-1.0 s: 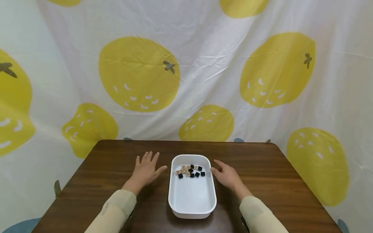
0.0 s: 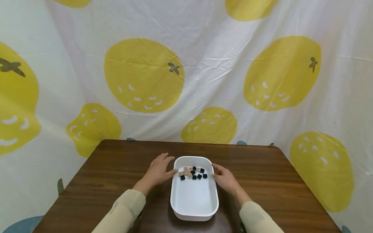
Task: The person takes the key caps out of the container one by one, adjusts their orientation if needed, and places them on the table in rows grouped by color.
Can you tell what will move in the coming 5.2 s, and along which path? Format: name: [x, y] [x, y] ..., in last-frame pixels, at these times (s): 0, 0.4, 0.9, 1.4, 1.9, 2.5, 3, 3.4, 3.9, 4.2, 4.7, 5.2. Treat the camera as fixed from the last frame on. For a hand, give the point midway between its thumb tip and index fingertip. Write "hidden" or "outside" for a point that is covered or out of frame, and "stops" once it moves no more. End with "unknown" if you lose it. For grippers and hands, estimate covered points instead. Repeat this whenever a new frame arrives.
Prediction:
beige key cap: [190, 176] [190, 176] [190, 176] [190, 176] [190, 176] [191, 177] [193, 169] [193, 168] [193, 166] [192, 165] [188, 159] [164, 162]

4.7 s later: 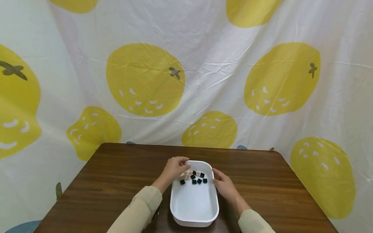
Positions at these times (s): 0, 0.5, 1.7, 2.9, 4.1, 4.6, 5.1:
beige key cap: [188, 163] [164, 165] [156, 176] stops
left hand: [192, 161] [169, 163] [160, 173] [163, 167] [192, 166] [192, 170] [191, 172]

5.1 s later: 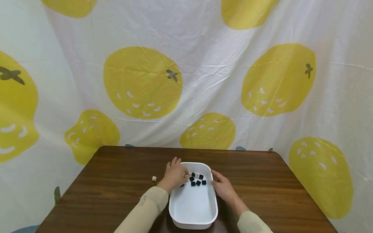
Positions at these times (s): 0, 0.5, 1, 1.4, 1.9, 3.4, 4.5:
beige key cap: hidden hidden [187, 179] [187, 179] [190, 173] [191, 170] [179, 164]
left hand: [190, 174] [189, 176] [189, 176] [189, 177] [193, 170] [194, 167] [183, 161]

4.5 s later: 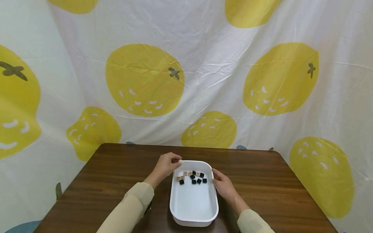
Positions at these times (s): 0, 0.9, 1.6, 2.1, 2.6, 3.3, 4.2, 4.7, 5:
beige key cap: [180, 162] [151, 167] [150, 176] stops
left hand: [184, 159] [156, 164] [154, 172] [155, 173] [156, 173] [158, 171] [186, 164] [187, 170] [186, 172]

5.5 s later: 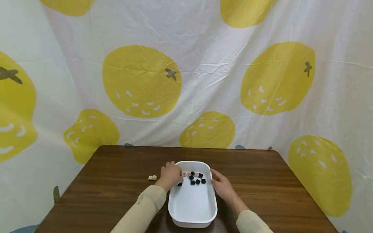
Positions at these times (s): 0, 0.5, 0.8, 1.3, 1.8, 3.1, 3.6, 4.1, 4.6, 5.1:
beige key cap: hidden hidden [183, 176] [188, 168] [190, 168] [191, 170] [188, 166] [179, 162] [157, 162] [145, 172]
left hand: [184, 176] [184, 176] [187, 173] [191, 166] [193, 166] [194, 166] [190, 164] [182, 161] [162, 160] [150, 169]

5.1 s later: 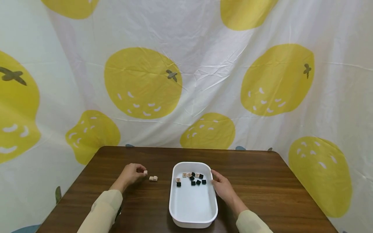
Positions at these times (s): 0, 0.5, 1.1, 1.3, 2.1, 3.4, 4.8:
beige key cap: [178, 180] [178, 180] [178, 180] [178, 180] [178, 180] hidden [186, 165]
left hand: [150, 170] [151, 174] [153, 175] [152, 172] [181, 165] [180, 173] [189, 163]

